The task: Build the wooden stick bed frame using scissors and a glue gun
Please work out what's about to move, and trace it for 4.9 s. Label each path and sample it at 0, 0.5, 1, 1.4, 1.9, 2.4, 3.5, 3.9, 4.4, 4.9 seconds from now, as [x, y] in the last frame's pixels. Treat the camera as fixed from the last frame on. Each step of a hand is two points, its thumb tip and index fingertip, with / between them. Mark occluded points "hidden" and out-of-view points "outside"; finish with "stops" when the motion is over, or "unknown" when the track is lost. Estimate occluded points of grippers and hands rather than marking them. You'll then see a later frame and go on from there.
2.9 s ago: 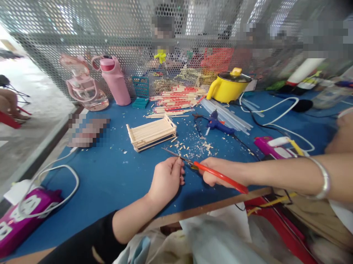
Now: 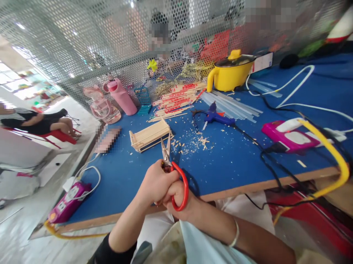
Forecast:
scissors with red and yellow handles: [168, 166] [171, 162] [170, 164] [237, 159] [227, 155] [180, 136] [179, 134] [173, 143] [194, 139] [200, 141]
small wooden stick piece: hidden hidden hidden hidden hidden [167, 157] [159, 161] [164, 163] [179, 163] [186, 162]
left hand: [175, 172]/[170, 172] [177, 169]/[173, 170] [180, 173]/[169, 151] [190, 133]/[189, 133] [171, 145]/[174, 147] [168, 161]/[172, 157] [162, 162]/[161, 156] [166, 166]/[166, 166] [164, 170]/[158, 151] [163, 168]/[161, 167]

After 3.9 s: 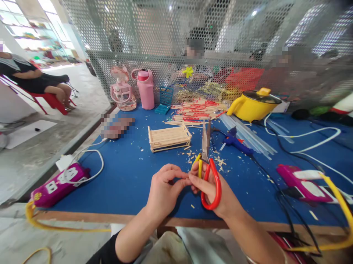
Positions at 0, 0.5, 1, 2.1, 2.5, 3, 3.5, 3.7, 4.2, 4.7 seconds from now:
scissors with red and yellow handles: [206, 158] [231, 163] [236, 166] [227, 161] [227, 163] [225, 164] [227, 168] [222, 167] [206, 187] [209, 190]
small wooden stick piece: [188, 175] [205, 181] [211, 182] [198, 179] [196, 177] [192, 178] [194, 183] [187, 178] [188, 175] [192, 178]
left hand: [190, 179]/[189, 180] [192, 185]/[184, 160] [194, 182]/[186, 179] [194, 181]/[193, 180] [197, 180]/[200, 179] [191, 179]/[192, 183] [190, 183]/[194, 183] [187, 179]/[189, 183] [188, 174]/[190, 180] [191, 180]/[196, 183]
right hand: [190, 173]/[192, 170] [208, 178]/[212, 173] [212, 179]/[218, 175] [201, 176]/[205, 171] [198, 176]/[200, 173] [197, 177]/[202, 175] [197, 178]/[202, 177] [200, 177]/[202, 177] [207, 211]/[203, 192] [205, 211]/[205, 196]

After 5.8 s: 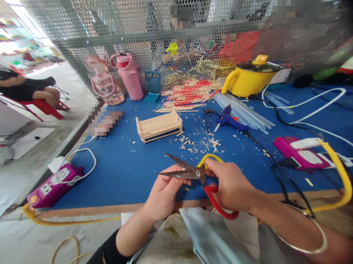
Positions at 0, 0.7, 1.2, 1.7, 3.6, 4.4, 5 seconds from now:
scissors with red and yellow handles: [200, 174] [246, 161] [242, 149] stops
small wooden stick piece: hidden [179, 167] [178, 170] [164, 139] hidden hidden hidden
left hand: [181, 173]/[189, 183] [181, 170]/[182, 177] [179, 172]/[178, 180] [167, 143]/[171, 146] [140, 112]/[143, 115] [149, 122]/[145, 118] [152, 124]/[150, 115]
right hand: [208, 188]/[208, 179] [246, 167]/[259, 175] [232, 155]/[252, 163] [164, 141]/[165, 140] [182, 120]/[181, 121] [183, 120]/[182, 121] [167, 118]/[167, 118]

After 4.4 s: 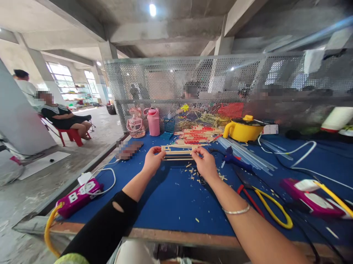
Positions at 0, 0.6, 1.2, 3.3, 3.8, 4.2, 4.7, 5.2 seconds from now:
scissors with red and yellow handles: [246, 186] [246, 186] [246, 186] [246, 186] [246, 186] [246, 186] [246, 186] [239, 192]
small wooden stick piece: hidden hidden hidden hidden hidden [191, 193] [177, 192] [178, 190]
left hand: [166, 152]/[162, 149] [168, 154]/[167, 147] [167, 154]/[167, 147] [167, 152]/[165, 146] [162, 156]/[162, 151] [185, 189]/[187, 186] [184, 192]/[183, 200] [177, 186]/[178, 195]
right hand: [193, 153]/[192, 154] [180, 150]/[180, 150] [176, 149]/[175, 151] [179, 149]/[180, 151] [187, 150]/[186, 152] [195, 195]/[192, 197] [226, 195]/[231, 185] [250, 225]/[239, 197]

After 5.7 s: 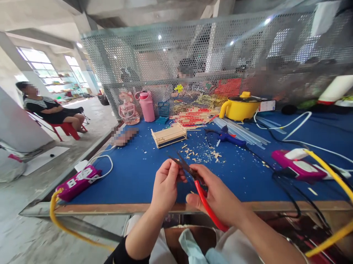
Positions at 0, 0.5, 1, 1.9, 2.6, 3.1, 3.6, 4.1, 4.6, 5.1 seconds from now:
scissors with red and yellow handles: [193, 175] [193, 177] [198, 181] [196, 177] [200, 182] [197, 178] [200, 181] [200, 183] stops
small wooden stick piece: hidden hidden hidden hidden hidden [185, 170] [188, 174] [189, 177] stops
left hand: [177, 161]/[181, 167] [179, 168]/[182, 173] [182, 170]/[184, 182] [183, 172]/[183, 170] [182, 175]/[185, 177] [184, 171]/[186, 172] [183, 175]/[189, 175] [183, 179]/[190, 178] [184, 180]/[193, 183] [182, 178]/[189, 178]
right hand: [187, 195]/[186, 170] [185, 201]/[185, 178] [204, 188]/[189, 178] [187, 196]/[190, 173] [189, 195]/[191, 179] [190, 206]/[192, 173] [192, 219]/[193, 178] [193, 221]/[194, 179] [198, 231]/[193, 180] [192, 210]/[194, 183]

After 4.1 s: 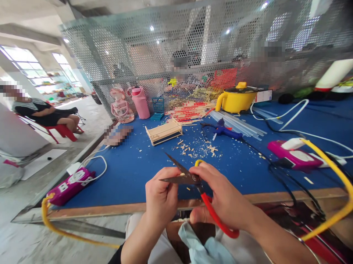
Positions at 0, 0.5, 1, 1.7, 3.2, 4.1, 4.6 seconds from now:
scissors with red and yellow handles: [195, 180] [195, 182] [197, 181] [199, 157] [193, 179] [195, 185] [195, 182]
left hand: [177, 177]/[184, 175] [177, 178]/[186, 180] [175, 176]/[183, 175] [184, 177]/[188, 174] [179, 175]/[180, 175] [184, 187]/[185, 195] [183, 183]/[185, 185]
right hand: [187, 220]/[188, 177] [192, 230]/[187, 177] [186, 209]/[188, 180] [189, 168]/[189, 158] [186, 208]/[188, 175] [192, 231]/[189, 181] [190, 219]/[190, 175]

